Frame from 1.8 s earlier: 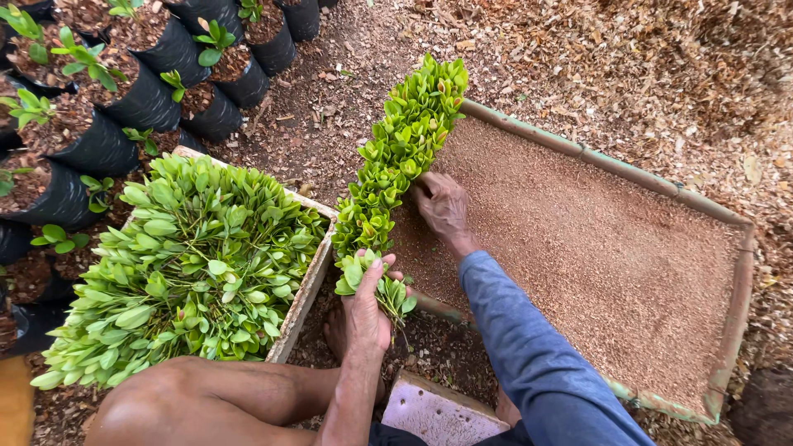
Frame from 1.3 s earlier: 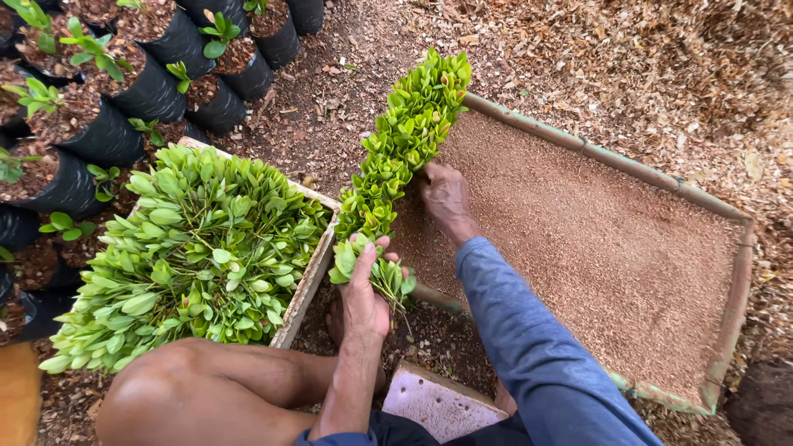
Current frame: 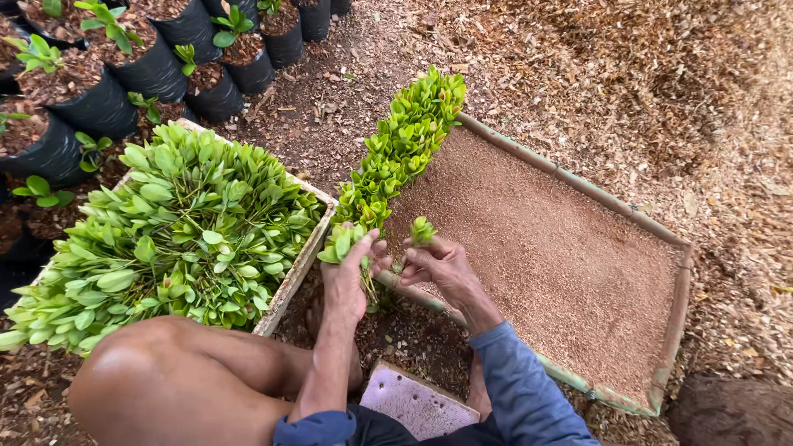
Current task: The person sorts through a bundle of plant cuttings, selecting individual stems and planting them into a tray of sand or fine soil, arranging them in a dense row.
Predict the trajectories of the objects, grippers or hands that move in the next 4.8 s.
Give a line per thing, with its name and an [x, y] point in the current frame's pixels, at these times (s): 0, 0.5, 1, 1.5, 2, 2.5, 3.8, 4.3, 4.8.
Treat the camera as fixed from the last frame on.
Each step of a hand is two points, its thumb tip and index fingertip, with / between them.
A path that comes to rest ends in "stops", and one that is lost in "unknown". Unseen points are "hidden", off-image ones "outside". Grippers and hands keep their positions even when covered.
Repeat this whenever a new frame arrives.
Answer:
bundle of leafy cuttings: [348, 249] [346, 249] [346, 252] [348, 253] [346, 250] [323, 255] [334, 258] stops
green leafy cutting: [420, 234] [422, 181] [421, 173] [416, 180] [407, 187] hidden hidden hidden hidden
left hand: [367, 235]/[354, 222] [369, 236]/[349, 226] [370, 238]/[349, 228] [369, 241]/[349, 230] [369, 238]/[348, 228] [346, 238]/[340, 228] [356, 247]/[338, 234] stops
right hand: [409, 253]/[408, 246] [414, 189]/[418, 183] [405, 177]/[409, 173] [409, 189]/[412, 186] [411, 194]/[411, 195] [353, 322]/[357, 324] [397, 189]/[401, 190] stops

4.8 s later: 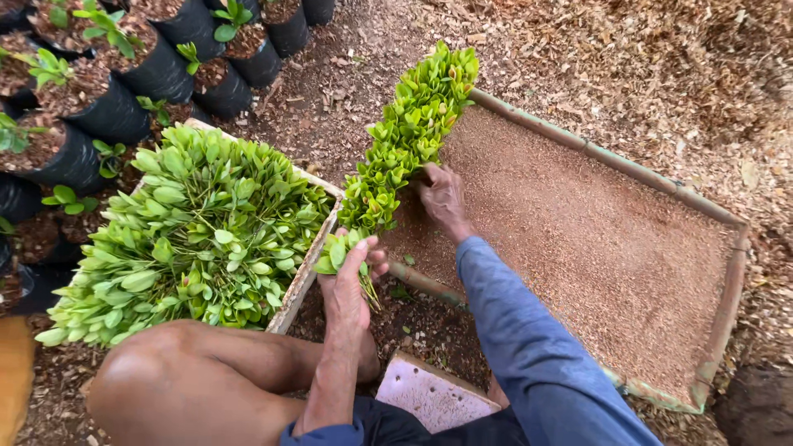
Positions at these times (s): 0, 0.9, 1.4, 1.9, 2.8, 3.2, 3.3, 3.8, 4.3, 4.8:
bundle of leafy cuttings: [344, 254] [328, 261] [317, 262] [324, 263] [335, 260] [345, 257] [346, 256] [348, 255] [345, 255] [336, 257]
green leafy cutting: [399, 292] [390, 305] [385, 312] [440, 194] [419, 172] [428, 170] [428, 168] hidden hidden hidden
green leafy cutting: hidden hidden hidden hidden hidden hidden hidden hidden [400, 235] [435, 183]
left hand: [366, 243]/[352, 228] [345, 248]/[340, 236] [335, 248]/[323, 237] [344, 250]/[332, 238] [355, 246]/[340, 235] [365, 245]/[350, 233] [367, 246]/[352, 234] [359, 239]/[359, 228] [359, 237]/[346, 220] [348, 238]/[337, 228]
right hand: [414, 180]/[417, 177] [416, 308]/[414, 299] [404, 310]/[396, 298] [428, 206]/[433, 200] [416, 188]/[417, 184] [419, 193]/[418, 196] [419, 191]/[419, 195] [413, 198]/[415, 195] [398, 265]/[397, 252] [422, 197]/[426, 191]

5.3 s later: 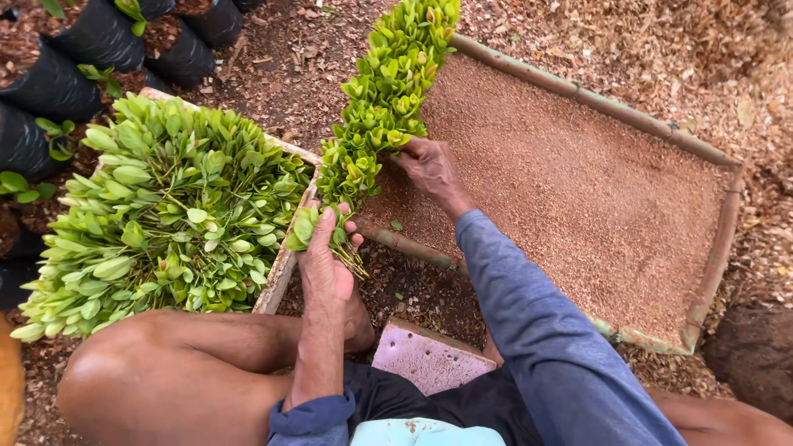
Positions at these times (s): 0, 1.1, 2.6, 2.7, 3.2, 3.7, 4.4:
bundle of leafy cuttings: [317, 230] [323, 233] [312, 230] [312, 230] [311, 231] [310, 231] [289, 234]
green leafy cutting: hidden hidden [405, 158] [394, 151] [383, 148] [378, 155] hidden
left hand: [330, 211]/[318, 201] [329, 212]/[321, 202] [332, 212]/[316, 205] [334, 212]/[319, 205] [333, 213]/[319, 206] [331, 215]/[316, 207] [311, 216]/[295, 207]
right hand: [391, 153]/[387, 146] [392, 162]/[393, 155] [397, 174]/[401, 165] [392, 166]/[396, 159] [384, 163]/[382, 154] [386, 172]/[391, 172] [360, 258]/[365, 260]

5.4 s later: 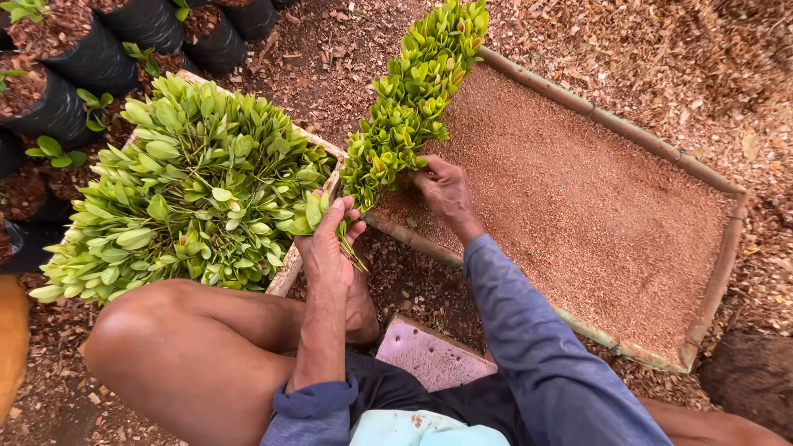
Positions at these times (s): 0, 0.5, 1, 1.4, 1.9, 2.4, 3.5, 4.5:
green leafy cutting: hidden hidden hidden hidden hidden hidden [443, 183] [396, 168]
left hand: [341, 202]/[323, 193] [347, 203]/[330, 194] [351, 204]/[339, 195] [353, 203]/[339, 193] [353, 204]/[340, 195] [346, 198]/[342, 187] [336, 201]/[323, 193] [346, 205]/[334, 197]
right hand: [409, 172]/[410, 163] [408, 167]/[401, 160] [409, 174]/[407, 167] [405, 176]/[405, 165] [405, 179]/[404, 170] [405, 183]/[406, 181] [413, 196]/[416, 186] [398, 185]/[394, 182]

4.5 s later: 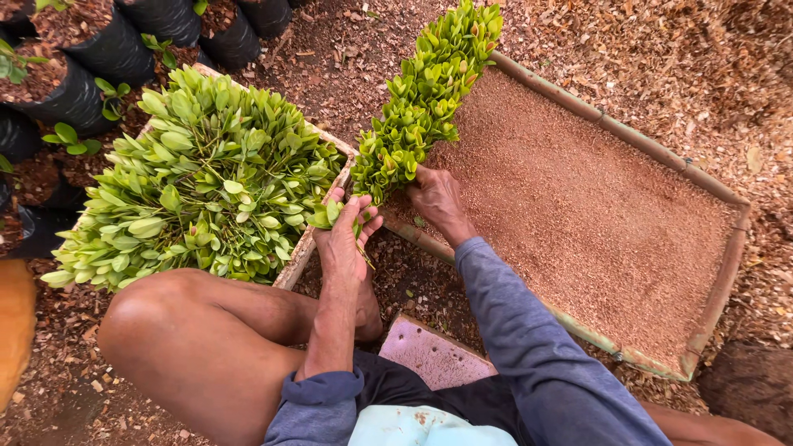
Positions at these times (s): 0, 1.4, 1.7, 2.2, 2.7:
bundle of leafy cuttings: [333, 216] [352, 213] [343, 216] [319, 211] [324, 216]
green leafy cutting: hidden [375, 219] [398, 204] [442, 189] [413, 176]
left hand: [356, 200]/[343, 193] [360, 193]/[363, 174] [354, 195]/[362, 174] [345, 196]/[343, 192] [351, 203]/[349, 199]
right hand: [407, 184]/[403, 181] [387, 237]/[387, 228] [394, 231]/[396, 225] [424, 211]/[431, 200] [400, 189]/[400, 179]

